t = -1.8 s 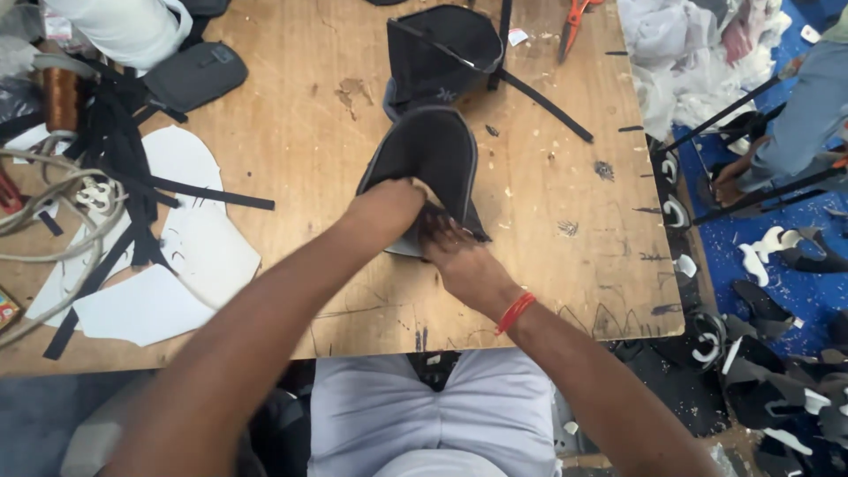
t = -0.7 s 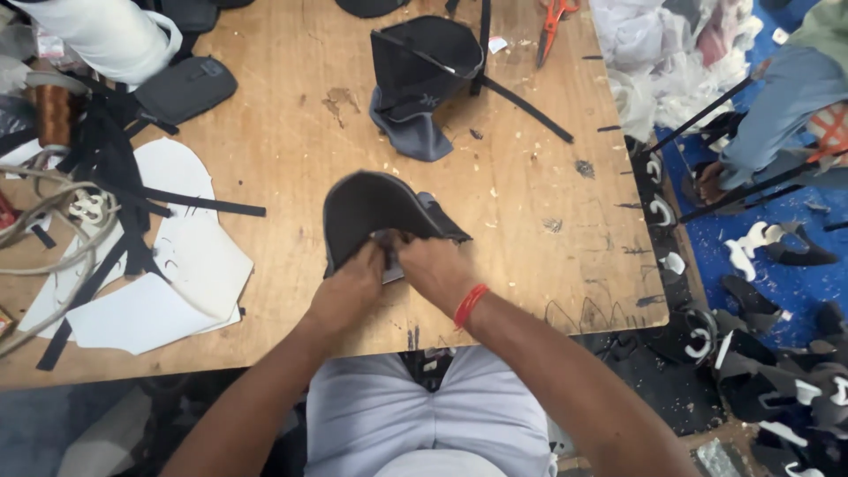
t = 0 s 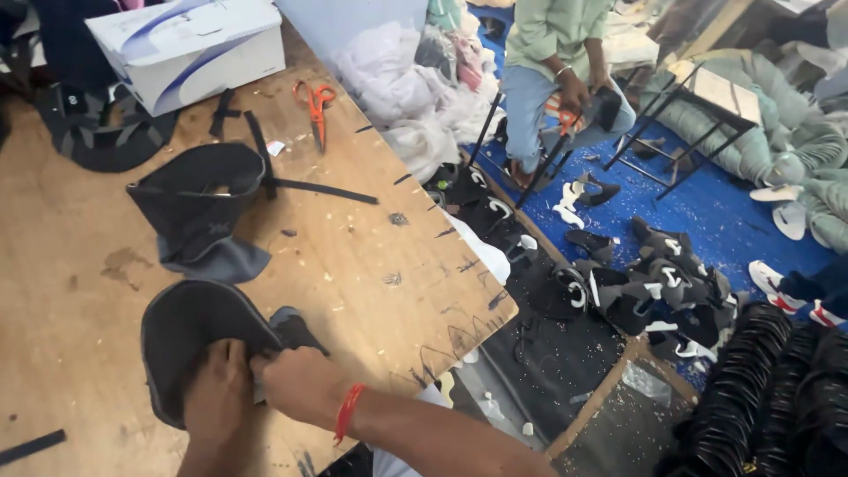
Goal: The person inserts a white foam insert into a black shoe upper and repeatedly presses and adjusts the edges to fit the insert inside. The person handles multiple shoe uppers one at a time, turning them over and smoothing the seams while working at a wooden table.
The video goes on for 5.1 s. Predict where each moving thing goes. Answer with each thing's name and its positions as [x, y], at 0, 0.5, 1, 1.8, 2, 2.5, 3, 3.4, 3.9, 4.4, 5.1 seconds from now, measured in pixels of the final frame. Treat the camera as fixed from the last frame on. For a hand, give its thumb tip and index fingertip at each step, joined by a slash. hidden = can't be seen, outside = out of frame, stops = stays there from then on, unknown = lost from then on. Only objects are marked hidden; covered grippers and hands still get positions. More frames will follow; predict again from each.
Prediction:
black shoe upper with grey lining: [212, 331] [204, 354] [265, 364] [264, 338] [253, 334] [161, 359] [131, 417] [136, 407] [138, 412] [156, 400] [180, 416]
white foam insert: [258, 390] [256, 396] hidden hidden hidden hidden [220, 401] [222, 409] [215, 412] [233, 406] [239, 418]
left hand: [243, 372]/[239, 352] [246, 389]/[234, 351] [255, 405]/[247, 365] [261, 421]/[269, 383] [264, 418]/[271, 380] [213, 385]/[215, 355] [182, 397]/[185, 386] [181, 387]/[181, 381] [181, 386]/[175, 375] [210, 399]/[211, 388] [221, 428]/[214, 388]
right hand: [272, 384]/[262, 370] [277, 379]/[274, 371] [290, 402]/[255, 367] [289, 355]/[279, 351] [267, 359]/[264, 350] [228, 399]/[209, 350] [189, 388]/[200, 381] [201, 393]/[201, 387] [206, 393]/[203, 385] [207, 400]/[215, 386] [237, 398]/[231, 388]

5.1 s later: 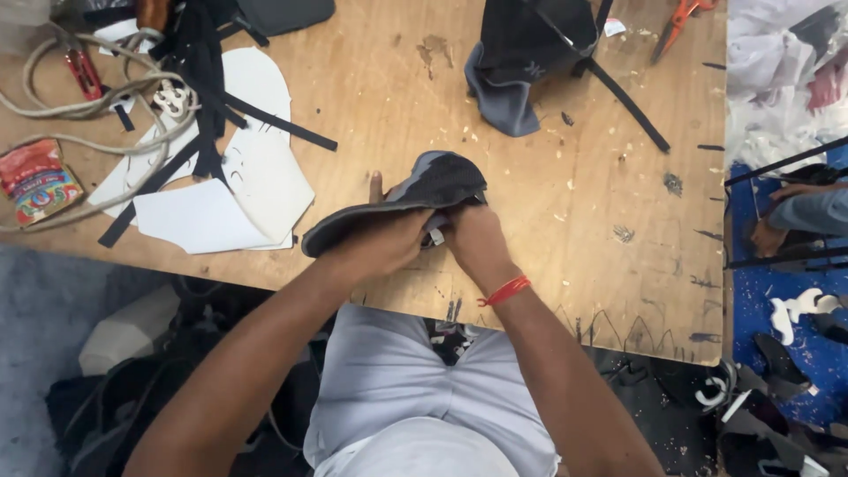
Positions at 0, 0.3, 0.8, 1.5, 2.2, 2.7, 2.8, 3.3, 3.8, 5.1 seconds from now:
black shoe upper with grey lining: [404, 199] [402, 193] [404, 193] [443, 194] [441, 180] [439, 193] [440, 194] [424, 177] [432, 188] [440, 186]
white foam insert: [436, 236] [436, 233] [442, 238] hidden hidden hidden hidden hidden hidden [439, 198]
left hand: [425, 232]/[439, 200] [409, 222]/[432, 192] [442, 226]/[439, 189] [453, 203]/[461, 177] [450, 193]/[457, 172] [440, 230]/[437, 181] [434, 231]/[429, 180] [427, 207]/[438, 175] [425, 269]/[428, 246] [450, 209]/[439, 181]
right hand: [443, 220]/[442, 209] [440, 223]/[430, 205] [443, 215]/[432, 199] [472, 217]/[471, 212] [465, 211]/[464, 209] [444, 245]/[455, 213] [441, 251]/[454, 212] [416, 252]/[433, 201] [427, 220]/[425, 196] [426, 289]/[419, 278]

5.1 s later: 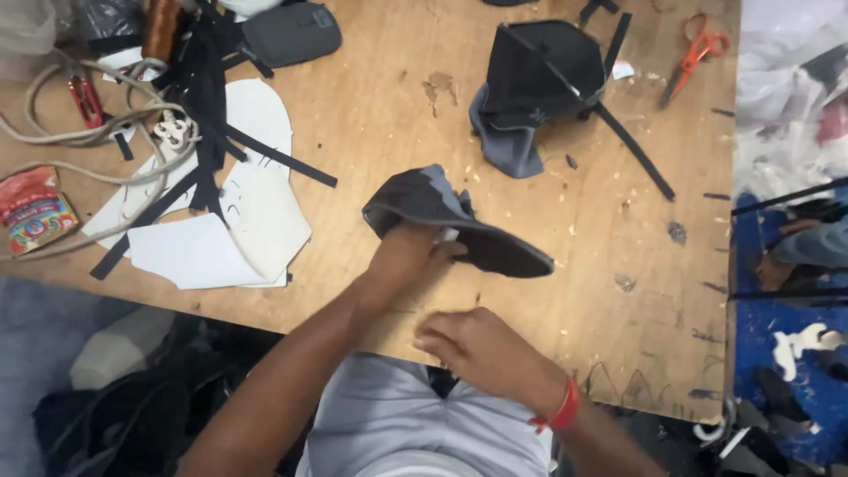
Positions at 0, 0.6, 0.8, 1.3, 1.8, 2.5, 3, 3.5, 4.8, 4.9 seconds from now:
black shoe upper with grey lining: [450, 223] [501, 208] [497, 210] [506, 220] [509, 224] [506, 207] [509, 207] [522, 210] [522, 212] [509, 218]
left hand: [460, 246]/[449, 217] [437, 219]/[451, 204] [443, 227]/[450, 204] [459, 222]/[471, 205] [458, 226]/[467, 208] [455, 238]/[466, 216] [465, 235]/[472, 216] [476, 248]/[481, 212] [496, 321]/[494, 254] [505, 323]/[496, 259]
right hand: [434, 333]/[427, 321] [468, 221]/[464, 206] [466, 222]/[459, 206] [500, 233]/[487, 206] [496, 240]/[477, 219] [483, 207]/[485, 183] [499, 195]/[494, 181] [515, 230]/[499, 212] [489, 243]/[482, 217] [472, 249]/[459, 225]

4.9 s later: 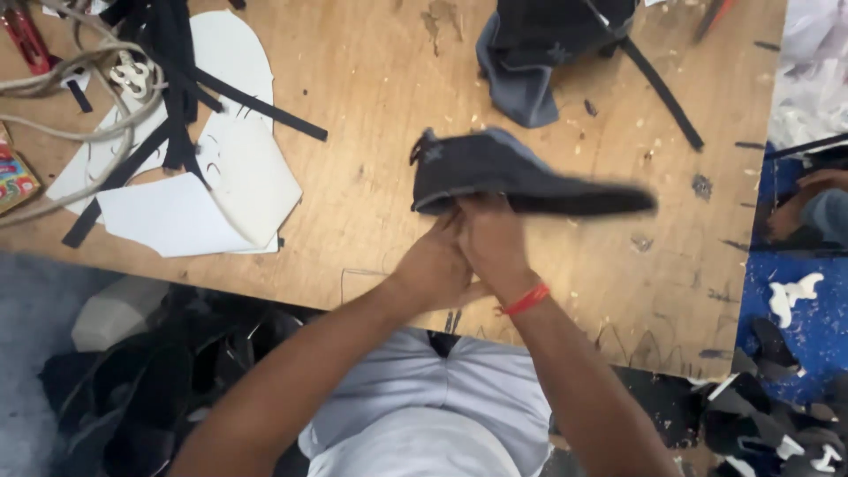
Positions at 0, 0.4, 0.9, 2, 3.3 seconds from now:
black shoe upper with grey lining: [510, 176] [494, 178] [516, 199] hidden hidden
black shoe upper with grey lining: [546, 42] [546, 42] [546, 42] [461, 252] [481, 347]
left hand: [502, 289]/[494, 220] [501, 298]/[487, 246] [451, 208]/[527, 166] [398, 282]/[422, 210] [416, 212]/[406, 181]
right hand: [468, 210]/[455, 183] [451, 226]/[427, 203] [422, 264]/[420, 250] [507, 291]/[558, 243] [569, 309]/[549, 271]

